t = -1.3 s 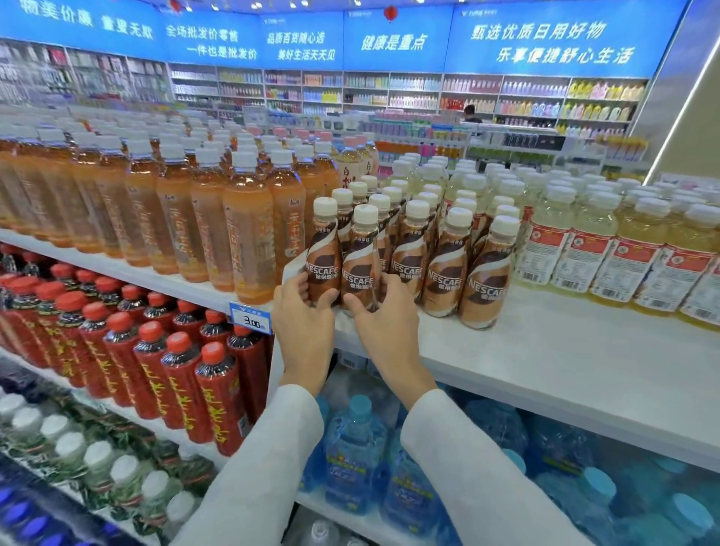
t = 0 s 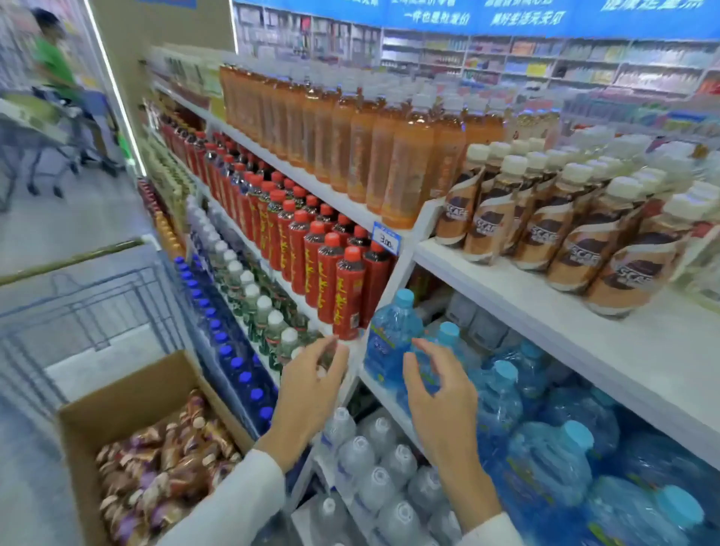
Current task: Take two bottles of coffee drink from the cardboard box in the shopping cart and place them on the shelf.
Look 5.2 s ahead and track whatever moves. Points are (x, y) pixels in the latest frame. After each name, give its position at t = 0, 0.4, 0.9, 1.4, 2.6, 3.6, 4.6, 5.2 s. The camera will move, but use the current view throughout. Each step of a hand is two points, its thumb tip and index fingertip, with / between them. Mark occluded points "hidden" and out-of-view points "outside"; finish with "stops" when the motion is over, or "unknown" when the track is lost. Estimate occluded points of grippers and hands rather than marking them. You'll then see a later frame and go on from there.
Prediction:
purple-label Nescafe coffee bottle: hidden hidden hidden (156, 457) (88, 482) (99, 332) outside outside
purple-label Nescafe coffee bottle: hidden hidden (189, 457) (189, 457) (188, 461) (188, 360) outside outside
left hand: (336, 355)/(332, 342) (192, 503)/(192, 496) (132, 489)/(137, 500) (180, 451)/(187, 476) (117, 494)/(100, 517) (165, 369)/(165, 367) outside outside
right hand: (400, 363)/(401, 347) (277, 463)/(282, 451) (203, 469)/(212, 460) (207, 458)/(210, 455) (192, 465)/(180, 459) (177, 387)/(204, 362) outside outside

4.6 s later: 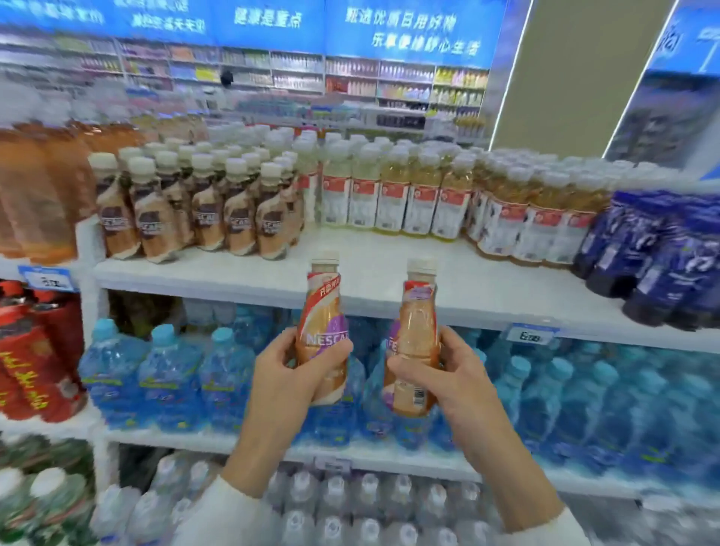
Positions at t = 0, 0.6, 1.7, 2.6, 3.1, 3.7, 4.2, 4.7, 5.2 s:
purple-label Nescafe coffee bottle: (323, 329) (384, 238) (384, 239) (352, 204) stops
purple-label Nescafe coffee bottle: (414, 338) (436, 248) (422, 246) (380, 209) stops
left hand: (355, 344)/(340, 338) (409, 255)/(385, 240) (399, 274)/(377, 244) (360, 229)/(347, 215) (361, 227)/(343, 214) (361, 236)/(341, 222) (321, 306)/(305, 293) outside outside
right hand: (391, 367)/(405, 334) (415, 262)/(441, 234) (401, 279)/(428, 249) (368, 233)/(388, 221) (366, 233)/(386, 219) (376, 235)/(394, 223) (399, 307)/(397, 290) (228, 529)/(232, 506) outside

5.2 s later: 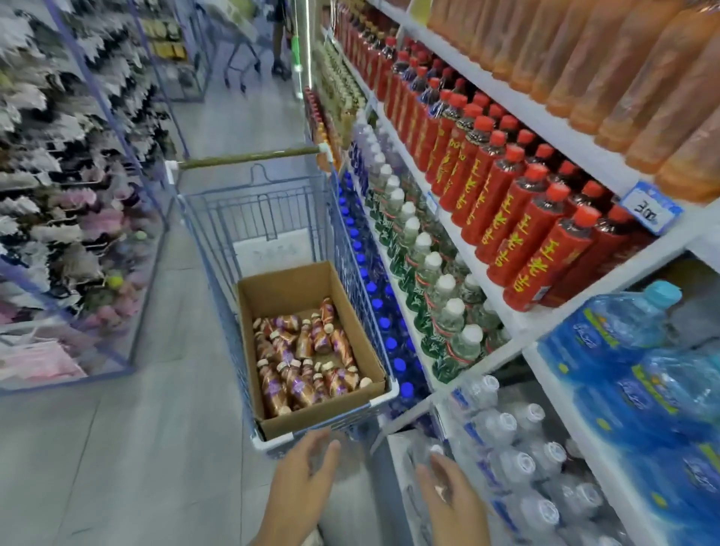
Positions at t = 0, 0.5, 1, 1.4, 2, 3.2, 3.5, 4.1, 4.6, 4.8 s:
purple-label Nescafe coffee bottle: (299, 385) (299, 385) (292, 383) (283, 366) (270, 381) (511, 393) outside hidden hidden hidden
purple-label Nescafe coffee bottle: hidden (337, 389) (337, 389) (337, 389) (335, 381) (611, 468) outside hidden hidden hidden
left hand: (336, 439)/(335, 431) (314, 360)/(307, 372) (317, 373)/(287, 392) (304, 362)/(280, 369) (290, 372)/(263, 379) (534, 453)/(535, 410) outside unknown
right hand: (407, 473)/(414, 458) (355, 390)/(361, 382) (356, 360)/(355, 356) (330, 368)/(337, 363) (329, 391)/(344, 371) (594, 456)/(632, 448) outside unknown

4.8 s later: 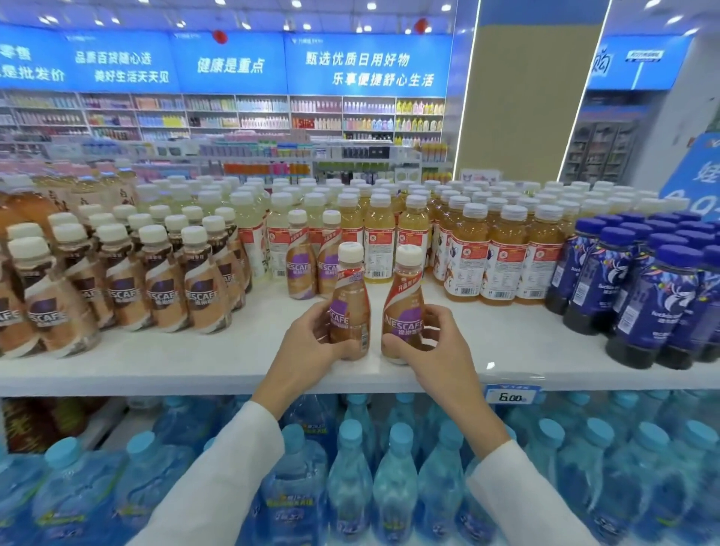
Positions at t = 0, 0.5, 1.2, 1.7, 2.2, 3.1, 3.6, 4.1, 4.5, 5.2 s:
purple-label Nescafe coffee bottle: (349, 302) (356, 301) (366, 282) (363, 256) stops
purple-label Nescafe coffee bottle: (403, 304) (402, 303) (403, 285) (394, 259) stops
left hand: (364, 349)/(346, 304) (380, 344)/(344, 308) (382, 311)/(361, 290) (371, 283)/(352, 275) (370, 282)/(349, 275) (357, 307)/(335, 299) outside/(182, 538) outside unknown
right hand: (384, 336)/(414, 305) (385, 338)/(410, 311) (390, 320)/(412, 294) (382, 293)/(403, 270) (384, 289)/(403, 269) (403, 321)/(413, 303) (292, 489)/(290, 463) outside outside outside

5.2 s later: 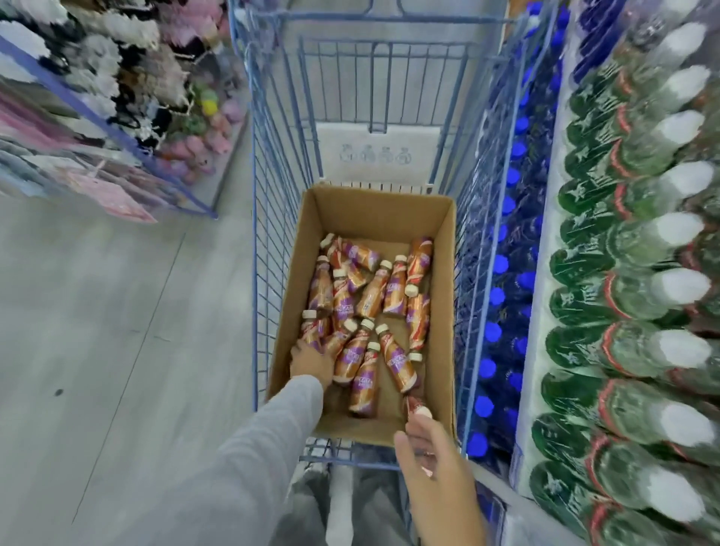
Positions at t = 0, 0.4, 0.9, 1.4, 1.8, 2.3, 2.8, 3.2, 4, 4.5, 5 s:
purple-label Nescafe coffee bottle: (311, 335) (320, 336) (295, 360) (249, 406) (246, 406) (223, 500) hidden hidden hidden hidden hidden
purple-label Nescafe coffee bottle: (336, 340) (336, 340) (336, 340) (330, 347) (324, 349) (373, 486) hidden hidden hidden hidden hidden
left hand: (328, 346)/(299, 344) (332, 355)/(305, 343) (310, 365)/(287, 352) (276, 415)/(238, 401) (270, 409)/(238, 393) (265, 501)/(259, 427) outside unknown
right hand: (394, 433)/(403, 417) (392, 444)/(400, 425) (373, 395)/(377, 387) (318, 334)/(322, 353) (316, 336)/(334, 354) (346, 483)/(378, 456) unknown

